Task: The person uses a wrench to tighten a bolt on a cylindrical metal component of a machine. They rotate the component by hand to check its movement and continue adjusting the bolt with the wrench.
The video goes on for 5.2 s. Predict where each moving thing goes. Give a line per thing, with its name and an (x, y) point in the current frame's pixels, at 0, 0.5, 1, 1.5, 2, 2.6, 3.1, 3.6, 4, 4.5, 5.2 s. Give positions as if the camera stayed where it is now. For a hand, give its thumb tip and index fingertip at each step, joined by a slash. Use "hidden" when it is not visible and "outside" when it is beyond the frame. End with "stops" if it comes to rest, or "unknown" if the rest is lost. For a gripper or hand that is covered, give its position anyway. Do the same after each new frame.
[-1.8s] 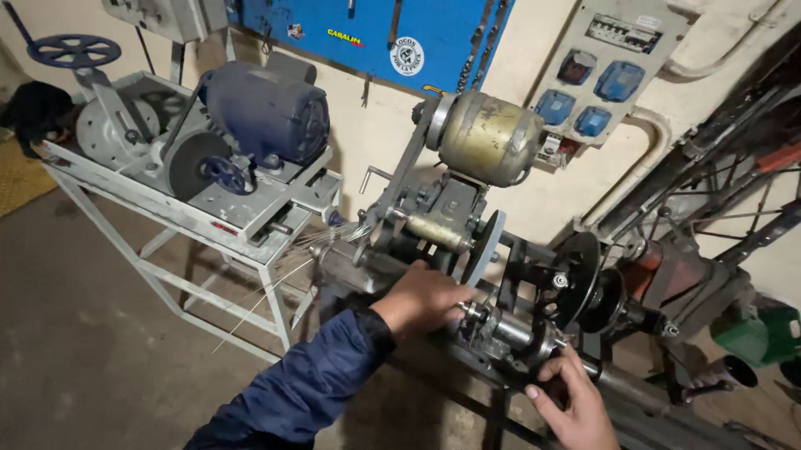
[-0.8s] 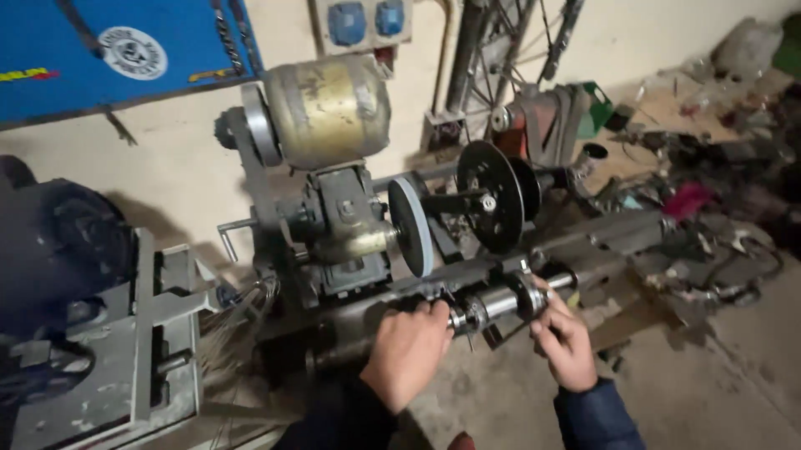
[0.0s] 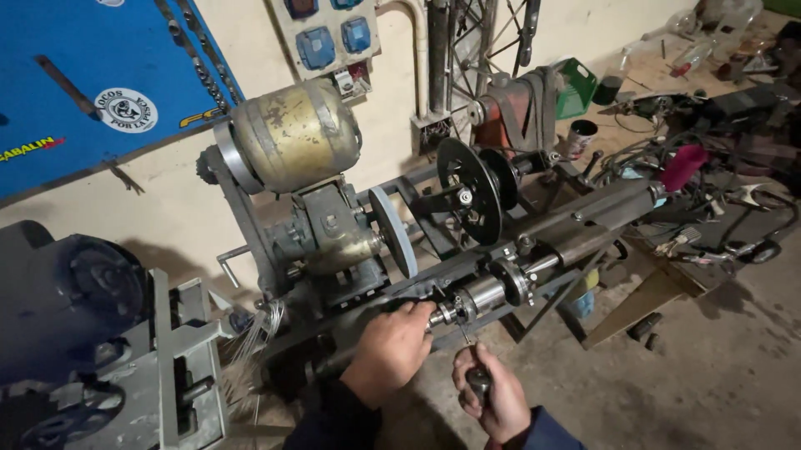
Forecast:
short steel camshaft: (434, 318) (433, 319) (432, 320) (431, 324) (435, 313) (440, 314) (443, 314) (447, 323) (453, 324) (459, 317) (452, 318)
wrench-like lobed steel shaft: (478, 382) (477, 372) (478, 370) (478, 371) (476, 371) (477, 372) (481, 372) (528, 387) (592, 324) (585, 314) (585, 325)
left hand: (429, 339)/(429, 309) (426, 342)/(435, 294) (437, 329)/(424, 313) (438, 320)/(432, 310) (446, 332)/(430, 323) (456, 335)/(445, 321) (450, 331)/(446, 314) (449, 339)/(439, 329) (452, 336)/(436, 331) (460, 333)/(441, 324) (456, 336)/(448, 329)
right hand: (482, 347)/(462, 363) (481, 337)/(471, 356) (480, 337)/(471, 355) (479, 337)/(472, 356) (477, 338)/(472, 360) (479, 341)/(471, 360) (483, 336)/(473, 357) (535, 378)/(524, 362) (614, 317)/(581, 301) (608, 308)/(577, 294) (578, 326)/(588, 324)

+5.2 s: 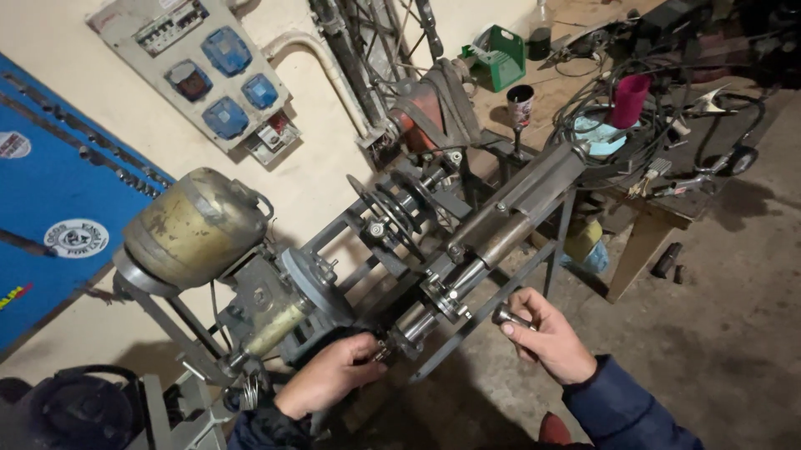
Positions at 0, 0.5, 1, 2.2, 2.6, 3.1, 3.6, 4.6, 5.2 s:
wrench-like lobed steel shaft: (514, 320) (509, 305) (506, 305) (420, 406) (418, 411) (417, 400) (419, 403) (417, 402) (412, 402)
right hand: (506, 323)/(519, 317) (524, 303)/(499, 300) (521, 299)/(498, 300) (416, 381)/(412, 376) (414, 374)/(416, 386) (416, 363)/(409, 380) (418, 363)/(411, 376) (422, 361)/(410, 380) (414, 370)/(410, 376)

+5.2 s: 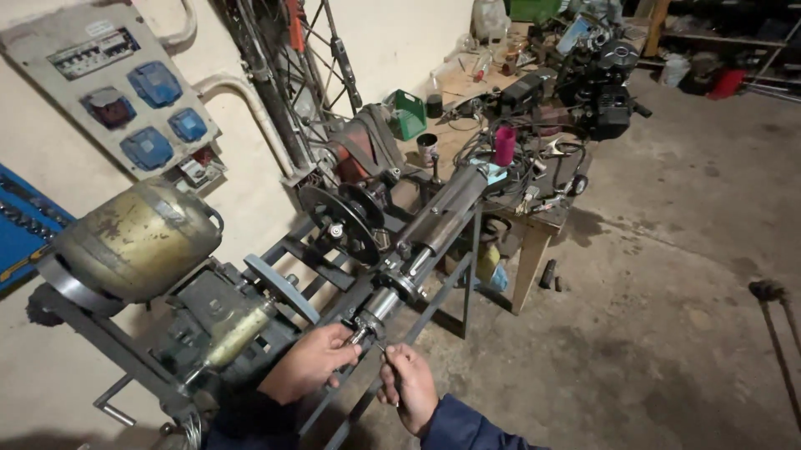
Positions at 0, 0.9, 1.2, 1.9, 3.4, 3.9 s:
wrench-like lobed steel shaft: (393, 380) (376, 394) (370, 389) (361, 378) (352, 388) (352, 386)
left hand: (360, 351)/(360, 347) (364, 344)/(361, 345) (362, 344)/(362, 347) (325, 348)/(307, 324) outside outside/(227, 444)
right hand: (391, 349)/(388, 358) (363, 355)/(368, 367) (358, 355)/(357, 362) (352, 341)/(346, 348) (345, 343)/(332, 346) (347, 344)/(332, 348)

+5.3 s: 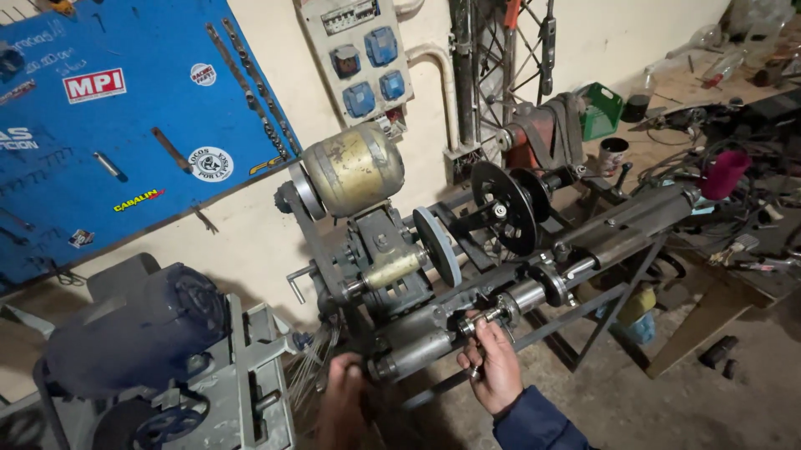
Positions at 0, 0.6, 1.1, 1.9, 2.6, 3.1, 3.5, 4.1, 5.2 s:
left hand: (356, 371)/(359, 361) (351, 369)/(355, 363) (366, 372)/(362, 361) (379, 388)/(361, 356) (354, 371)/(352, 357) (363, 373)/(363, 353) (376, 378)/(361, 354) (380, 389)/(361, 352) (382, 390)/(363, 352)

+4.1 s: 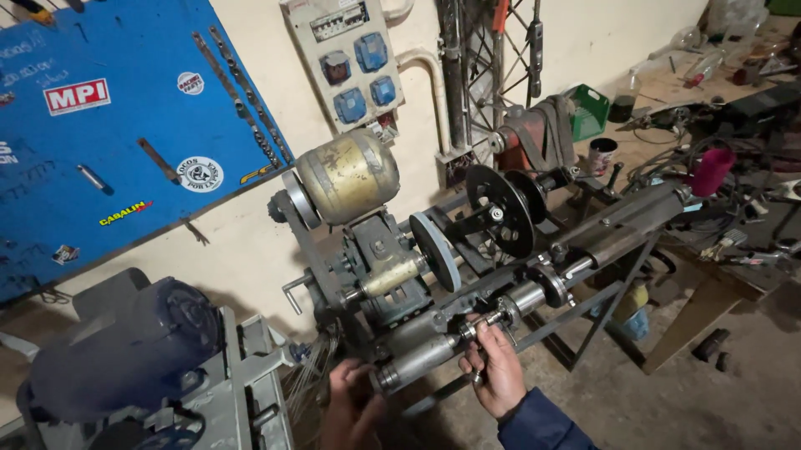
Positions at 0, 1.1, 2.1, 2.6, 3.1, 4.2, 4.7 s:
left hand: (377, 399)/(356, 361) (378, 400)/(358, 362) (363, 377)/(360, 361) (372, 388)/(357, 356) (368, 380)/(363, 363) (367, 387)/(362, 370) (383, 400)/(369, 357)

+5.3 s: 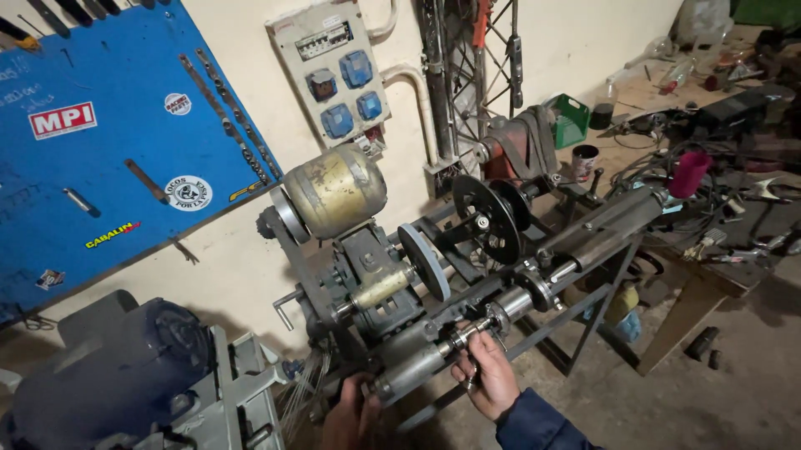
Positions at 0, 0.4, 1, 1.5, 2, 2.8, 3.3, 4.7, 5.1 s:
wrench-like lobed steel shaft: (471, 375) (480, 382) (511, 382) (514, 385) (512, 387) (510, 385) (509, 385) (512, 391) (514, 395)
left hand: (373, 396)/(364, 376) (372, 394)/(364, 376) (373, 394)/(367, 374) (370, 394)/(368, 374) (373, 396)/(365, 374) (398, 399)/(371, 361) (485, 349)/(468, 333) (483, 356)/(469, 335) (482, 357)/(469, 331)
right hand: (475, 336)/(460, 330) (482, 338)/(464, 331) (514, 346)/(508, 356) (511, 348)/(507, 353) (517, 348)/(506, 357) (513, 347)/(504, 362) (513, 345)/(504, 361) (510, 353)/(506, 358) (523, 346)/(504, 359)

